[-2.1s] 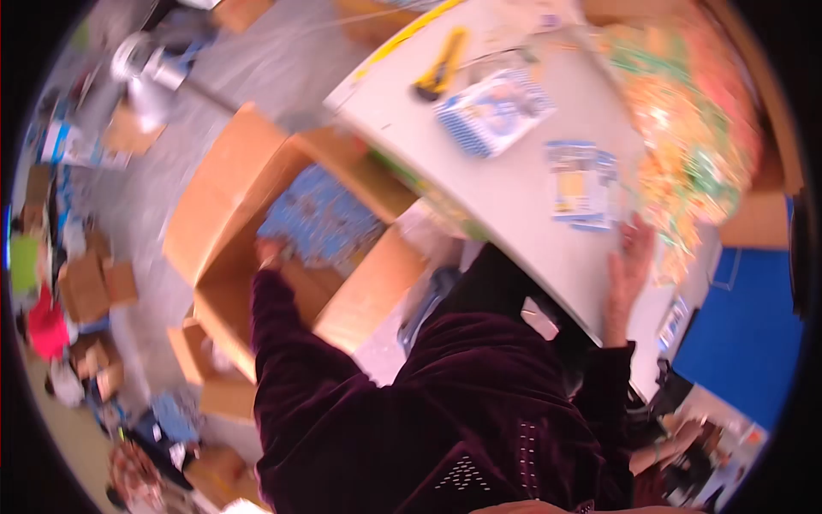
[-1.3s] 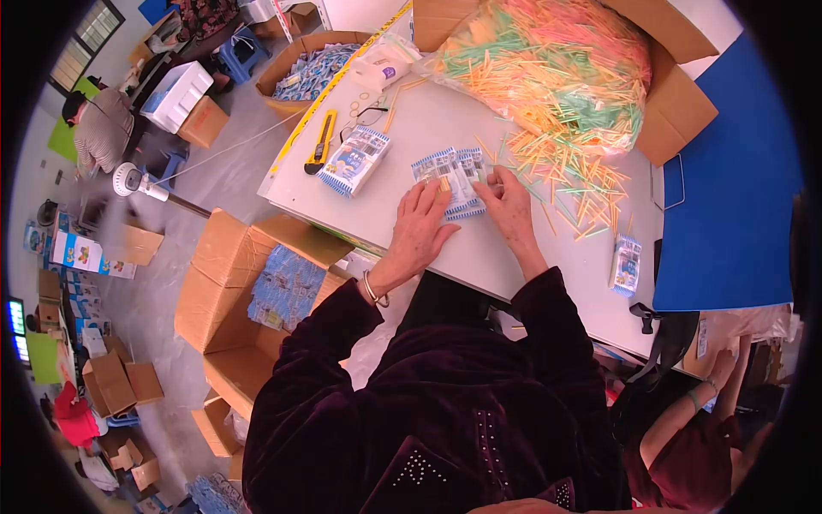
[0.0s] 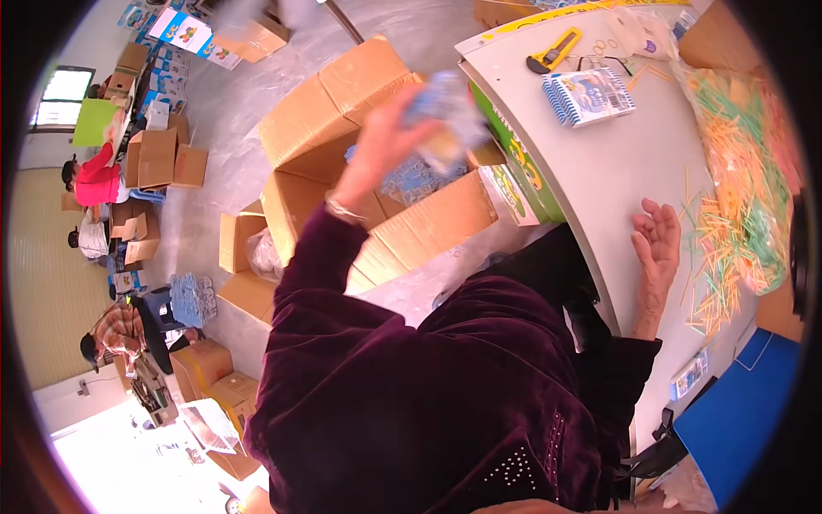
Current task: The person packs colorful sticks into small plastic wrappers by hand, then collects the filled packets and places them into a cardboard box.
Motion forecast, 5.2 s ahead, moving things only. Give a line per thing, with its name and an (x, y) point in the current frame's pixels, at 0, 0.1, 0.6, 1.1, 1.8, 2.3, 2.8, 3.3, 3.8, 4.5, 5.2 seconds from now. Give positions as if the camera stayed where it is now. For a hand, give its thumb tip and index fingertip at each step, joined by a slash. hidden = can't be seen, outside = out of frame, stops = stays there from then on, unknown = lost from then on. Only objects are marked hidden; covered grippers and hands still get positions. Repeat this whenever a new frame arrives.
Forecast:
bunch of filled blue-and-white packets: (446, 120) (371, 142) (368, 168) hidden hidden hidden hidden hidden hidden hidden hidden
blue-and-white plastic wrapper: (690, 374) (690, 374) (690, 374) (690, 374) (693, 372) (709, 368) (692, 342) (699, 339) (693, 314) stops
left hand: (438, 130)/(429, 96) (371, 139)/(364, 117) (371, 169)/(366, 156) (387, 174)/(381, 161) (647, 355)/(660, 351) (707, 355)/(715, 345) (709, 324)/(711, 322) (717, 329)/(719, 325) (747, 261)/(747, 256) (749, 237)/(758, 234) (754, 234)/(756, 226)
right hand: (637, 234)/(661, 200) (638, 231)/(659, 200) (639, 225)/(657, 202) (671, 259)/(688, 239) (693, 373)/(693, 384) (705, 377)/(710, 381) (696, 347)/(707, 350) (701, 346)/(700, 346) (696, 329)/(691, 329) (699, 332)/(691, 339) (701, 334)/(692, 340)

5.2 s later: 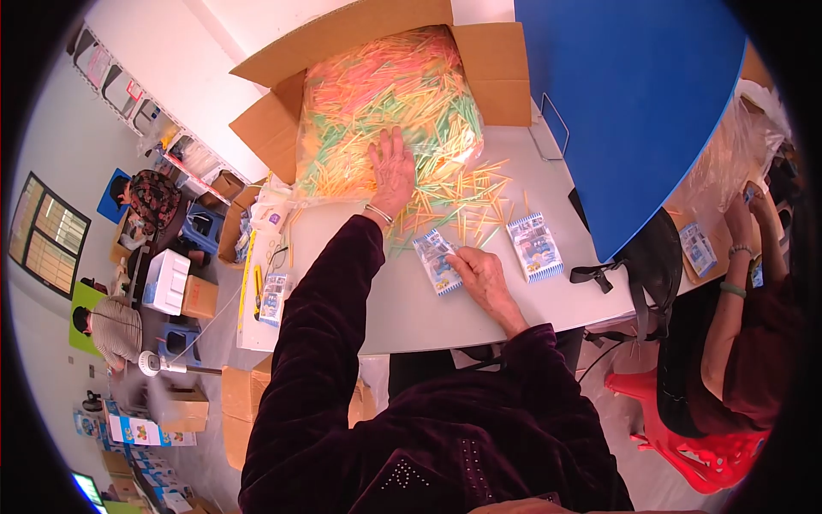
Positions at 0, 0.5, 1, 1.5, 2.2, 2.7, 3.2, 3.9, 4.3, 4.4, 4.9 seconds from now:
blue-and-white plastic wrapper: (438, 261) (448, 245) (464, 208) (464, 215) (446, 244) (438, 255) (441, 256) (446, 234) (447, 239) stops
bunch of green sticks: hidden (393, 185) (426, 219) (429, 232) (396, 193) (394, 201) (405, 217) (437, 223) (446, 245) (447, 245) (440, 252)
left hand: (405, 158)/(401, 153) (396, 178)/(391, 175) (419, 200)/(440, 199) (426, 203)/(438, 201) (391, 170)/(411, 175) (391, 179)/(415, 187) (416, 210)/(437, 214) (431, 206)/(432, 193) (444, 218)/(446, 198) (445, 218)/(448, 198) (450, 225)/(451, 202)
right hand: (453, 257)/(463, 265) (462, 246)/(466, 259) (470, 214)/(462, 213) (480, 213)/(474, 215) (462, 239)/(456, 245) (456, 245)/(454, 257) (457, 246)/(453, 257) (462, 230)/(458, 227) (463, 230)/(458, 219) (465, 229)/(459, 217) (454, 240)/(448, 238)

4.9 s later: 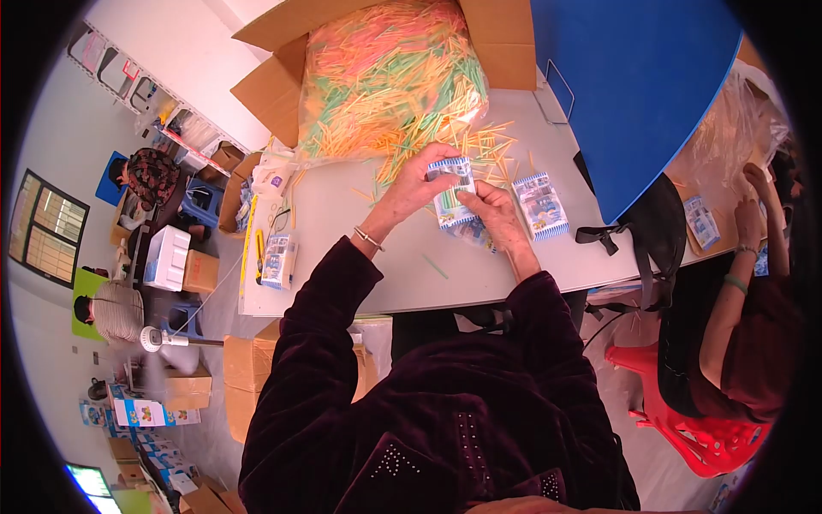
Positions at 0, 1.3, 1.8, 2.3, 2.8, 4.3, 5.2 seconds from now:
blue-and-white plastic wrapper: (452, 191) (349, 228) stops
blue-and-white plastic wrapper: (470, 231) (454, 217) (457, 214) (463, 204) (467, 204) (484, 162) (464, 208)
bunch of green sticks: (448, 202) (349, 233) stops
left hand: (456, 179)/(458, 156) (448, 202)/(448, 194) (434, 177)/(432, 175) (417, 179)/(387, 173) (392, 174)/(390, 168) (461, 159)/(462, 152) (415, 122)/(432, 128)
right hand: (460, 194)/(454, 193) (466, 216)/(468, 210) (470, 211)/(468, 215) (474, 202)/(482, 217) (474, 202)/(481, 215) (482, 166)/(472, 159) (473, 205)/(469, 213)

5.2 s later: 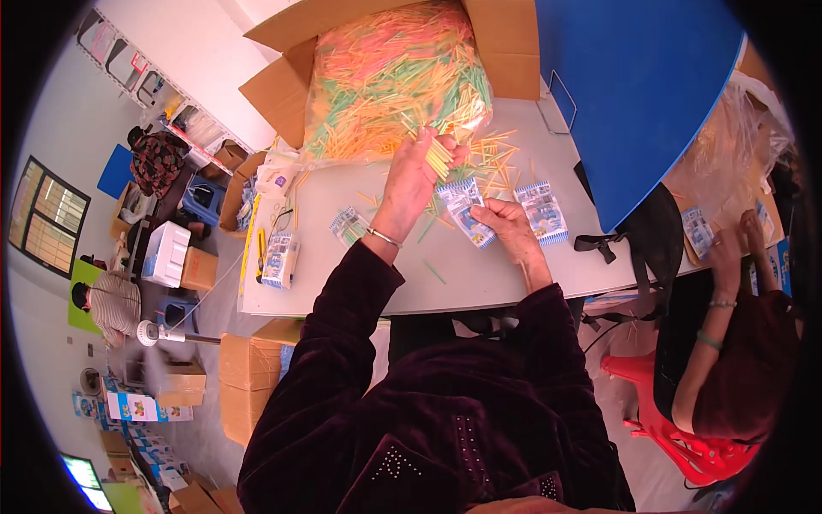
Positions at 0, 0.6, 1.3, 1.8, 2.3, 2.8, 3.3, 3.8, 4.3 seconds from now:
blue-and-white plastic wrapper: (466, 212) (477, 213) (473, 207) (465, 216) (361, 234) (334, 229) stops
blue-and-white plastic wrapper: (541, 213) (541, 213) (541, 213) (541, 213) (541, 213) (541, 213) (534, 210) (534, 208) (483, 219)
bunch of mostly yellow sticks: (433, 153) (448, 166) (464, 212) (454, 222) (356, 238) (334, 240) (334, 240) hidden hidden
left hand: (421, 128)/(438, 134) (453, 164)/(465, 172) (461, 191)/(465, 172) (458, 201)/(459, 180) (370, 228)/(362, 207) (417, 221)/(410, 209) (418, 223)/(396, 184) (412, 205)/(399, 179) (412, 182)/(405, 173)
right hand: (474, 210)/(470, 218) (478, 214)/(470, 215) (479, 201)/(468, 195) (464, 220)/(454, 217) (459, 225)/(466, 217) (536, 206)/(551, 199) (543, 199)/(559, 186) (553, 190)/(560, 187) (492, 203)/(489, 201)

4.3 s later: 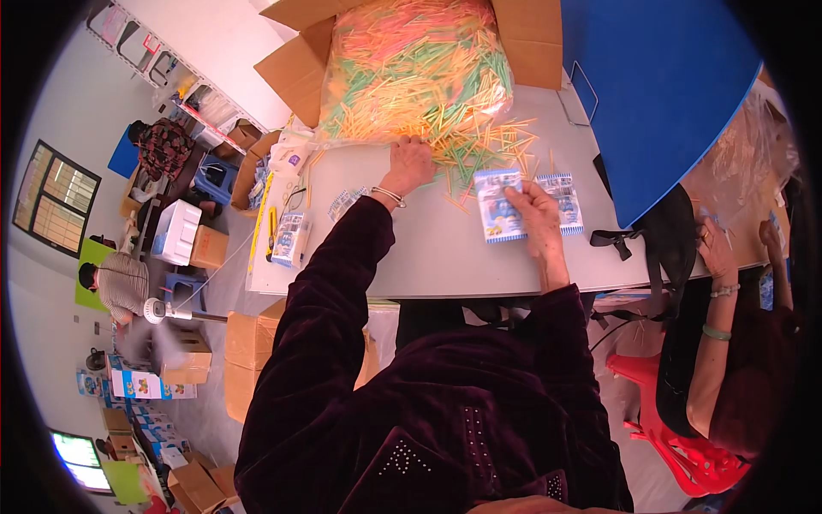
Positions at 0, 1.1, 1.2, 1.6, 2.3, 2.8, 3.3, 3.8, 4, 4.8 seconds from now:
blue-and-white plastic wrapper: (501, 206) (478, 221) (480, 219) (463, 249) (469, 232) (471, 209) (471, 205) (466, 211) (462, 216) (473, 204)
blue-and-white plastic wrapper: (503, 209) hidden hidden hidden hidden (473, 233) (477, 224) (471, 237) (471, 237) (467, 210)
bunch of green, yellow and orange sticks: hidden hidden hidden hidden hidden (412, 150) (418, 143) (433, 145) stops
left hand: (429, 165)/(422, 156) (414, 161)/(412, 156) (409, 168)/(405, 161) (422, 184)/(409, 169) (421, 162)/(416, 155) (419, 152)/(426, 156) (427, 145)/(438, 147) (438, 145)/(453, 149) stops
right hand: (510, 190)/(507, 188) (482, 212)/(490, 210) (483, 211)/(490, 209) (465, 245)/(478, 232) (477, 225)/(484, 228) (477, 204)/(471, 207) (481, 197)/(485, 190) (475, 202)/(485, 215) (471, 208)/(481, 216) (478, 198)/(485, 199)

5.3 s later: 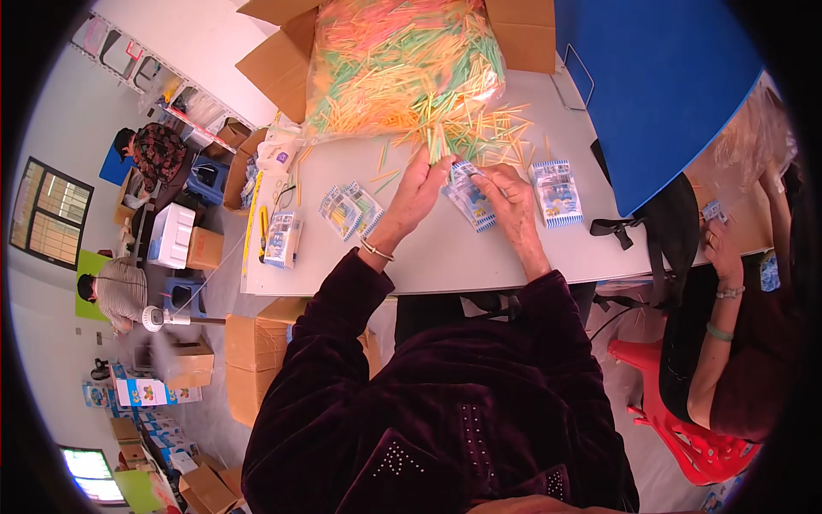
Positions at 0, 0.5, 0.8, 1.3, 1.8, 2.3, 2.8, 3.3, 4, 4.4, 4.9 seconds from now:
blue-and-white plastic wrapper: (471, 194) (469, 192) (468, 189) (475, 198) (470, 206) (469, 212) (468, 213) (472, 207) (469, 205) (466, 180) (467, 176)
blue-and-white plastic wrapper: (462, 200) (461, 202) (457, 206) (460, 228) stops
bunch of green, yellow and orange sticks: (438, 146) (440, 144) (419, 142) (434, 147) (436, 143) (434, 149) (442, 149) (438, 152) (433, 156) (447, 151) (470, 184)
left hand: (448, 159)/(454, 151) (448, 154)/(446, 146) (432, 145)/(436, 146) (445, 156)/(452, 155) (443, 143)/(461, 148) (441, 152)/(458, 151) (453, 154)/(468, 157) (452, 157)/(464, 156) (451, 162)/(463, 166) (461, 163)/(459, 144) (460, 166)/(465, 144)
right hand: (476, 184)/(477, 174) (478, 184)/(485, 192) (478, 185)/(484, 194) (477, 186)/(479, 184) (475, 192)/(474, 202) (473, 197)/(467, 200) (470, 200)/(464, 200) (474, 192)/(466, 197) (472, 190)/(466, 200) (476, 169)/(465, 170) (481, 164)/(469, 163)

